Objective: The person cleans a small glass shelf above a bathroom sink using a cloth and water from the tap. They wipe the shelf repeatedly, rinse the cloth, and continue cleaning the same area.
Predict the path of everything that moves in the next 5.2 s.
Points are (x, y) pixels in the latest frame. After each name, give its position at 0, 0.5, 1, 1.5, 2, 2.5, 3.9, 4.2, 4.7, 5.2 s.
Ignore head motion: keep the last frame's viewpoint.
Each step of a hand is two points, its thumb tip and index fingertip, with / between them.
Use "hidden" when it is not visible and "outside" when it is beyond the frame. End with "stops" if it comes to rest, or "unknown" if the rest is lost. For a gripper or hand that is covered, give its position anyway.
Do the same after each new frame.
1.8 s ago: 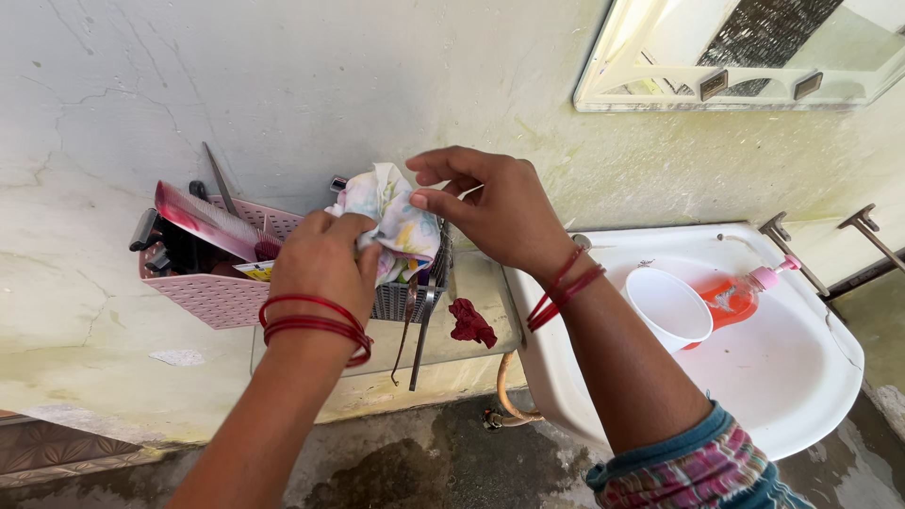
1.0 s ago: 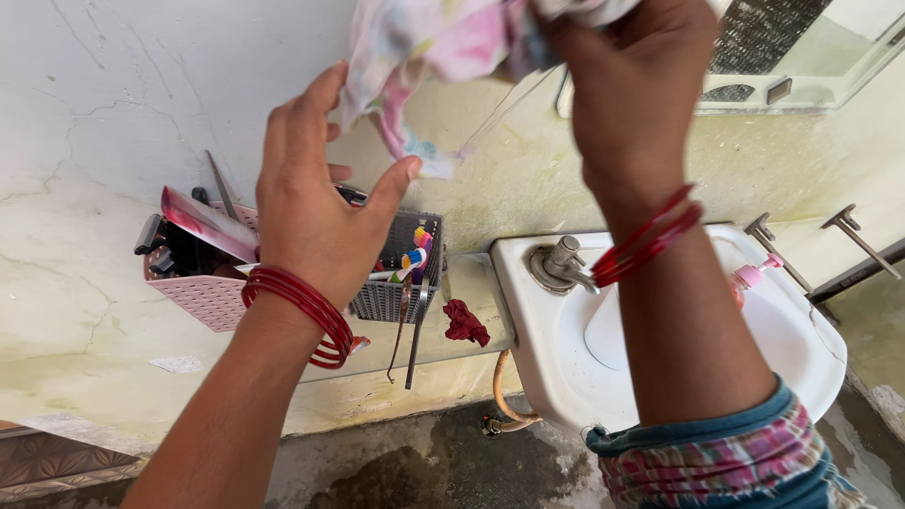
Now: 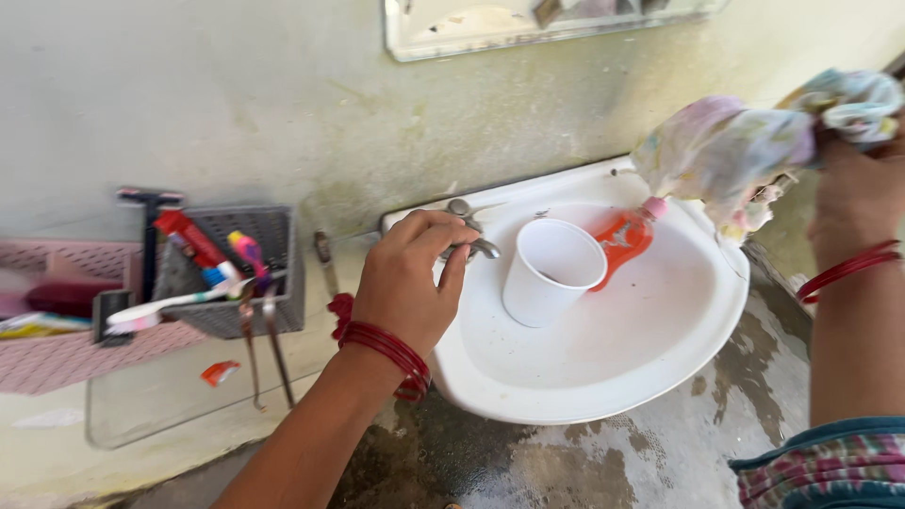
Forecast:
white floral cloth: (756, 148) (619, 217) (734, 161) (659, 202) (675, 177) stops
left hand: (467, 250)/(473, 237) (546, 203)/(550, 197) (617, 160)/(631, 150) (611, 177)/(623, 159) (588, 177)/(601, 155) (518, 197)/(533, 168) (353, 288)/(334, 256) (355, 296)/(338, 267) (354, 297)/(338, 274) (353, 330)/(338, 309)
right hand: (816, 122)/(839, 97) (656, 191)/(656, 160) (795, 130)/(806, 104) (699, 194)/(689, 167) (720, 196)/(718, 149) (644, 164)/(637, 143) (360, 263)/(343, 236) (351, 256)/(348, 226) (360, 278)/(342, 246) (350, 268)/(344, 232)

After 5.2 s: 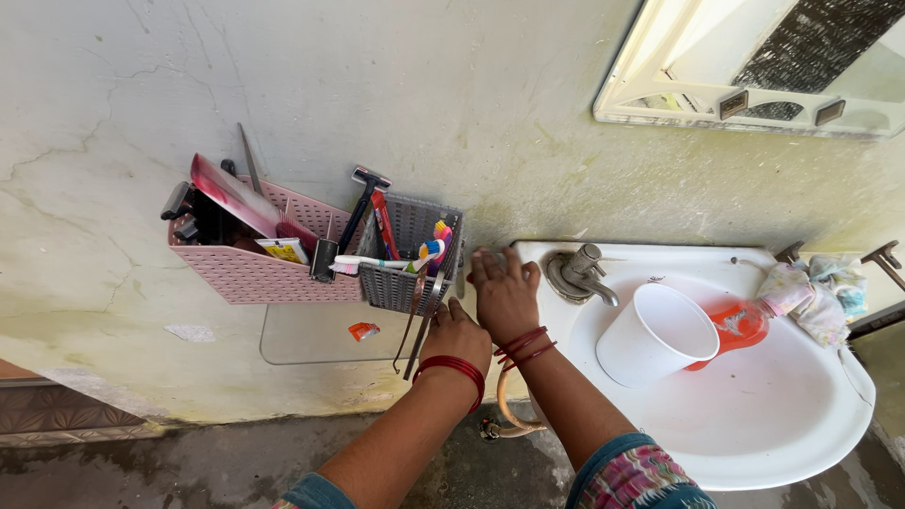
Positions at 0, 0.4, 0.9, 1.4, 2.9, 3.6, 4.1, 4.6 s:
left hand: (467, 345)/(456, 321) (474, 332)/(461, 301) (477, 339)/(471, 311) (478, 351)/(467, 295) (487, 321)/(474, 295) (482, 321)/(470, 299) (476, 350)/(470, 318) (481, 336)/(473, 305)
right hand: (476, 290)/(480, 257) (483, 284)/(489, 257) (478, 289)/(468, 259) (488, 284)/(467, 265) (489, 274)/(473, 263) (497, 278)/(497, 273) (494, 280)/(478, 267) (492, 280)/(479, 272)

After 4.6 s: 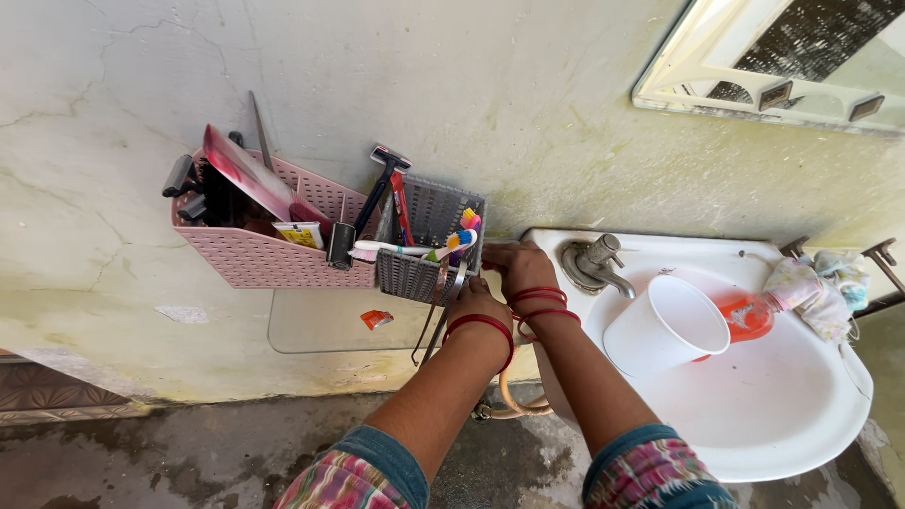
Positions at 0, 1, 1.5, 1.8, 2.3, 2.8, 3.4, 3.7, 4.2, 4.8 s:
small dark red rag: (491, 264) (492, 260) (500, 254) (504, 250) hidden hidden hidden (487, 297) (500, 307) (490, 324)
left hand: (486, 322)/(477, 290) (483, 336)/(478, 304) (503, 346)/(482, 311) (488, 339)/(480, 309) (494, 333)/(480, 298) (473, 333)/(469, 307) (469, 333)/(465, 309) (467, 328)/(464, 303) (464, 339)/(463, 330) (467, 344)/(470, 334)
right hand: (499, 265)/(485, 257) (507, 264)/(489, 249) (507, 271)/(511, 260) (513, 263)/(505, 253) (500, 296)/(485, 273) (506, 297)/(486, 281) (489, 296)/(474, 282) (487, 299)/(477, 283) (505, 312)/(495, 297) (497, 333)/(488, 317)

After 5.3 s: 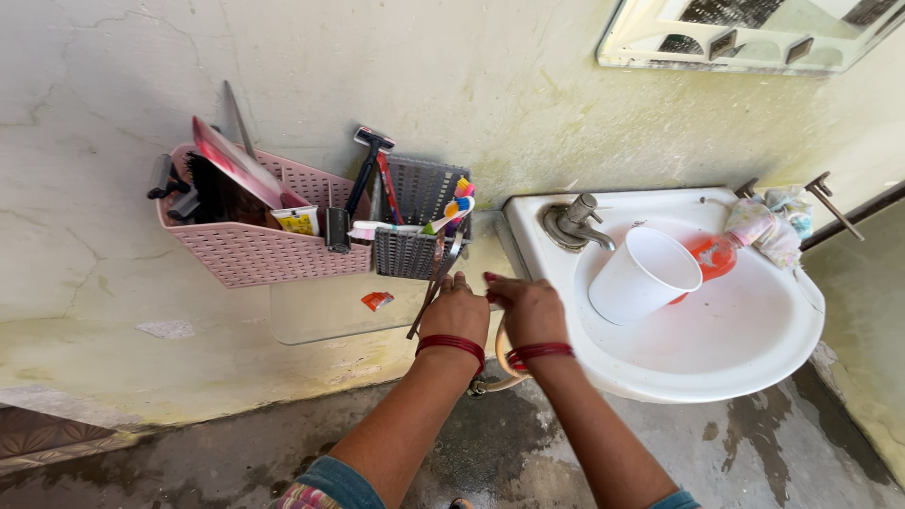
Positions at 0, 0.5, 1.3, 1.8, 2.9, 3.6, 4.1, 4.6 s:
small dark red rag: (492, 290) (473, 265) (485, 277) (492, 285) stops
grey toothbrush basket: (420, 218) (420, 218) (420, 218) (420, 218) (435, 217) (444, 214) (572, 206) (637, 229)
left hand: (465, 310)/(465, 296) (468, 303)/(468, 303) (478, 273)/(476, 257) (471, 274)/(472, 265) (415, 229)/(419, 229) (439, 204)/(439, 210) (565, 200)/(566, 203) (629, 221)/(626, 226)
right hand: (498, 295)/(489, 284) (476, 268)/(470, 257) (508, 276)/(494, 264) (498, 285)/(484, 275) (473, 261)/(474, 228) (494, 212)/(496, 203) (629, 223)/(634, 214) (685, 252)/(690, 245)

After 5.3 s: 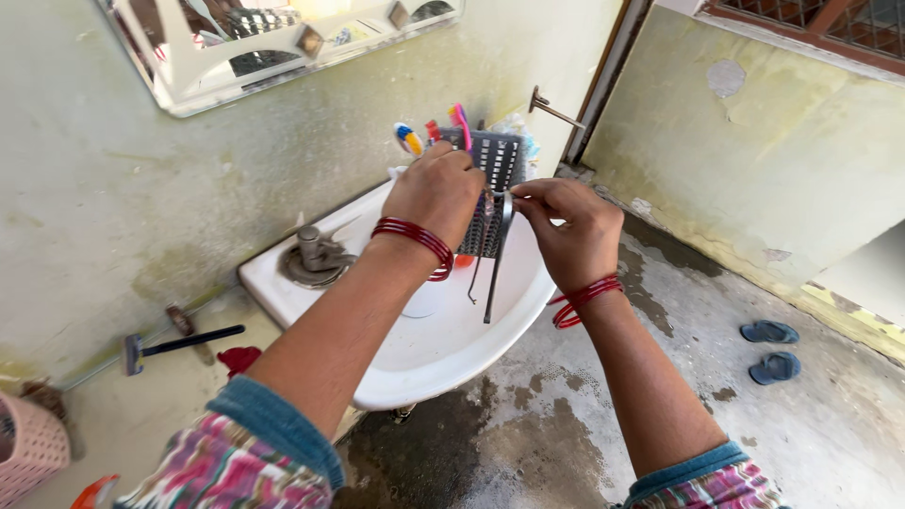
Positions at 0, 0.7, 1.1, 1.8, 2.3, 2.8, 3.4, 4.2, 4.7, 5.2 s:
grey toothbrush basket: (481, 191) (536, 213) (511, 236) (490, 226) (459, 254) stops
left hand: (461, 189)/(469, 193) (509, 217)/(513, 218) (487, 237)/(489, 240) (410, 255)/(422, 241) (138, 344)/(138, 333) (114, 336)/(115, 324) outside outside (111, 393)/(125, 382) (124, 422)/(136, 400)
right hand: (519, 199)/(522, 188) (550, 231)/(554, 223) (523, 250)/(524, 242) (469, 240)/(461, 229) (167, 352)/(158, 339) (163, 332)/(135, 321) outside outside (174, 364)/(177, 358) (169, 385)/(173, 381)

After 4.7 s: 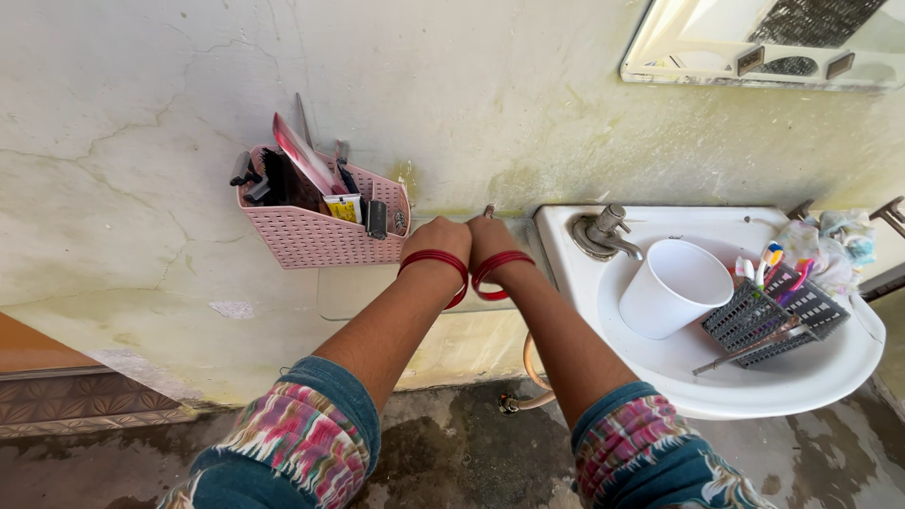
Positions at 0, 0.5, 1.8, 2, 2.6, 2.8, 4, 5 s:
small dark red rag: (533, 287) (533, 287) (491, 243) (494, 231) (484, 230) (470, 233) (466, 222) (514, 231)
left hand: (448, 245)/(452, 243) (437, 268)/(444, 258) (465, 247)/(466, 249) (447, 254)/(450, 252) (444, 254)/(445, 250) (446, 252)/(446, 248) (456, 239)/(446, 227) (487, 266)/(487, 245)
right hand: (468, 251)/(470, 248) (458, 262)/(459, 261) (491, 249)/(483, 249) (498, 240)/(487, 239) (487, 241)/(477, 237) (475, 245)/(463, 240) (477, 241)/(466, 230) (529, 241)/(512, 230)

